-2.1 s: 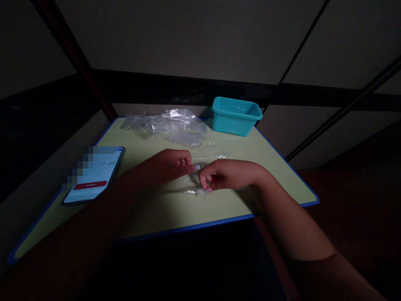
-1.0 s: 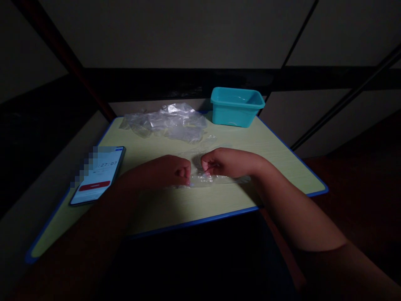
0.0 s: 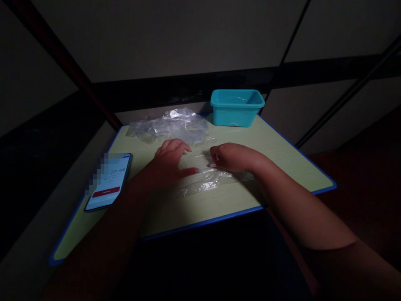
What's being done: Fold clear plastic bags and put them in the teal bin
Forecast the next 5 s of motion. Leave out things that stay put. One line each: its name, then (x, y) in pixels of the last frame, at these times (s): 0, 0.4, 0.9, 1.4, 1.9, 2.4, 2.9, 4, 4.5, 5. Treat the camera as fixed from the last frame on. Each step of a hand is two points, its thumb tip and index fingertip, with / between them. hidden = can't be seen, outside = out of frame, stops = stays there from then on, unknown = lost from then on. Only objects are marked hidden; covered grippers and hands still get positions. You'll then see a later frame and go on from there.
clear plastic bag: (202, 172) (201, 174) (204, 172) (202, 174) (207, 173) (214, 172) (203, 175) (205, 178) stops
left hand: (199, 172)/(190, 153) (196, 186)/(190, 148) (195, 195)/(190, 151) (195, 194)/(190, 153) (201, 183)/(200, 154) (216, 196)/(223, 172) (187, 159)/(182, 155) (186, 165)/(177, 161) (186, 165)/(178, 161) (182, 162)/(181, 163)
right hand: (213, 165)/(215, 162) (205, 181)/(196, 146) (214, 167)/(206, 139) (209, 167)/(203, 140) (212, 155)/(208, 138) (215, 145)/(217, 136) (210, 145)/(213, 140) (221, 159)/(217, 158) (217, 162)/(215, 162) (214, 168)/(213, 168)

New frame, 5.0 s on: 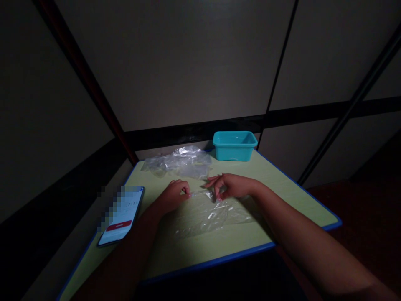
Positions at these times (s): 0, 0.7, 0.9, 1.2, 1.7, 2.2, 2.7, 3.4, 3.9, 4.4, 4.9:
clear plastic bag: (209, 212) (208, 214) (208, 213) (221, 212) (219, 212) (217, 212) (213, 211) (218, 213) (211, 209) (209, 209) (206, 206)
left hand: (189, 195)/(188, 196) (186, 196)/(185, 196) (186, 193)/(185, 190) (224, 219)/(220, 187) (228, 219)/(216, 192) (220, 217)/(205, 192) (211, 215)/(198, 192) (212, 210)/(201, 186) (210, 209)/(195, 185) (217, 220)/(200, 184) (214, 219)/(200, 185)
right hand: (218, 201)/(217, 202) (222, 203)/(222, 204) (222, 204)/(223, 205) (224, 203)/(222, 204) (222, 204)/(223, 205) (223, 204)/(223, 206) (227, 204)/(224, 206) (210, 200)/(202, 184) (201, 201)/(197, 184) (205, 198)/(200, 183) (207, 195)/(200, 182)

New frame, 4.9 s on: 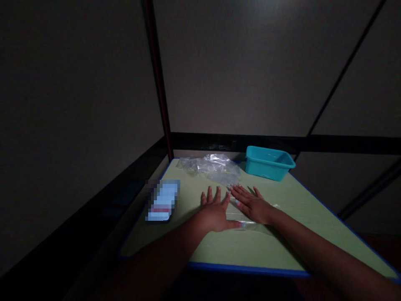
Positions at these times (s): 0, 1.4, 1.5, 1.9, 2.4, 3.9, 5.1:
clear plastic bag: (235, 214) (249, 215) (254, 215) (252, 213) (252, 210) (242, 208) (234, 204)
left hand: (245, 227)/(230, 193) (240, 231)/(243, 224) (245, 251)/(252, 235) (243, 270)/(253, 240) (247, 249)/(252, 224) (230, 209)/(226, 205) (219, 187)/(216, 192)
right hand: (236, 204)/(230, 190) (258, 190)/(260, 191) (258, 190)/(260, 191) (259, 190)/(261, 191) (259, 191)/(260, 191) (255, 203)/(256, 206) (246, 198)/(247, 202)

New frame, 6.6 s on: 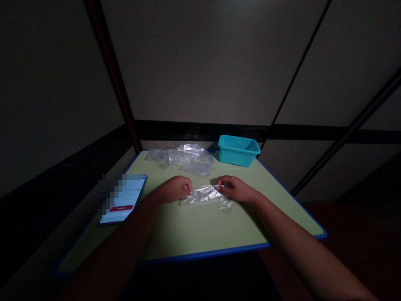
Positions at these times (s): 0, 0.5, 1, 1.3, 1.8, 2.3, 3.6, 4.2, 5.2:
left hand: (189, 192)/(190, 195) (195, 187)/(193, 191) (192, 189)/(190, 191) (193, 189)/(191, 191) (191, 181)/(186, 189) (189, 190)/(185, 192) (188, 189)/(188, 186) (188, 187)/(188, 189) (187, 181)/(188, 185)

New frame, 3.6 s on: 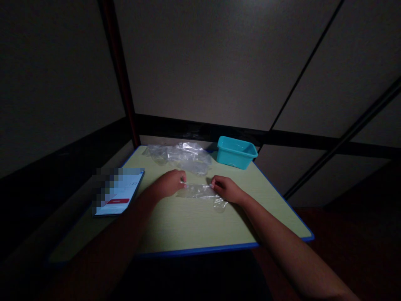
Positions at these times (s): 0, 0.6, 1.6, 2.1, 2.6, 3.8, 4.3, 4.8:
left hand: (185, 186)/(185, 184) (185, 184)/(186, 186) (185, 179)/(185, 182) stops

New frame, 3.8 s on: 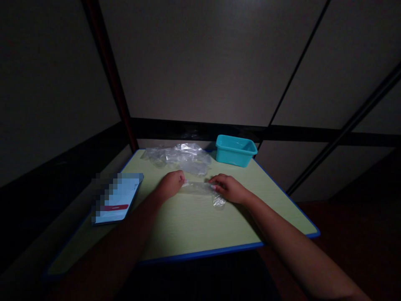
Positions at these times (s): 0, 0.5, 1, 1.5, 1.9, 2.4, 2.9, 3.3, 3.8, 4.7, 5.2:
clear plastic bag: (200, 189) (200, 189) (199, 189) (197, 188) (197, 189) (203, 190) (202, 190) (198, 191) (209, 193) stops
left hand: (185, 181)/(184, 183) (184, 180)/(183, 183) (184, 181)/(182, 183) (184, 181)/(182, 183) (184, 181)/(182, 183) (205, 187)/(204, 176) (214, 198)/(204, 182) (197, 190)/(185, 176) (205, 195)/(204, 180) (200, 198)/(197, 181) (200, 198)/(197, 181)
right hand: (214, 187)/(209, 183) (211, 188)/(205, 185) (211, 188)/(207, 187) (209, 193)/(203, 183) (208, 196)/(203, 185) (207, 199)/(203, 186) (210, 202)/(203, 187) (207, 201)/(203, 185) (215, 191)/(209, 182) (224, 187)/(226, 182) (220, 190)/(222, 170)

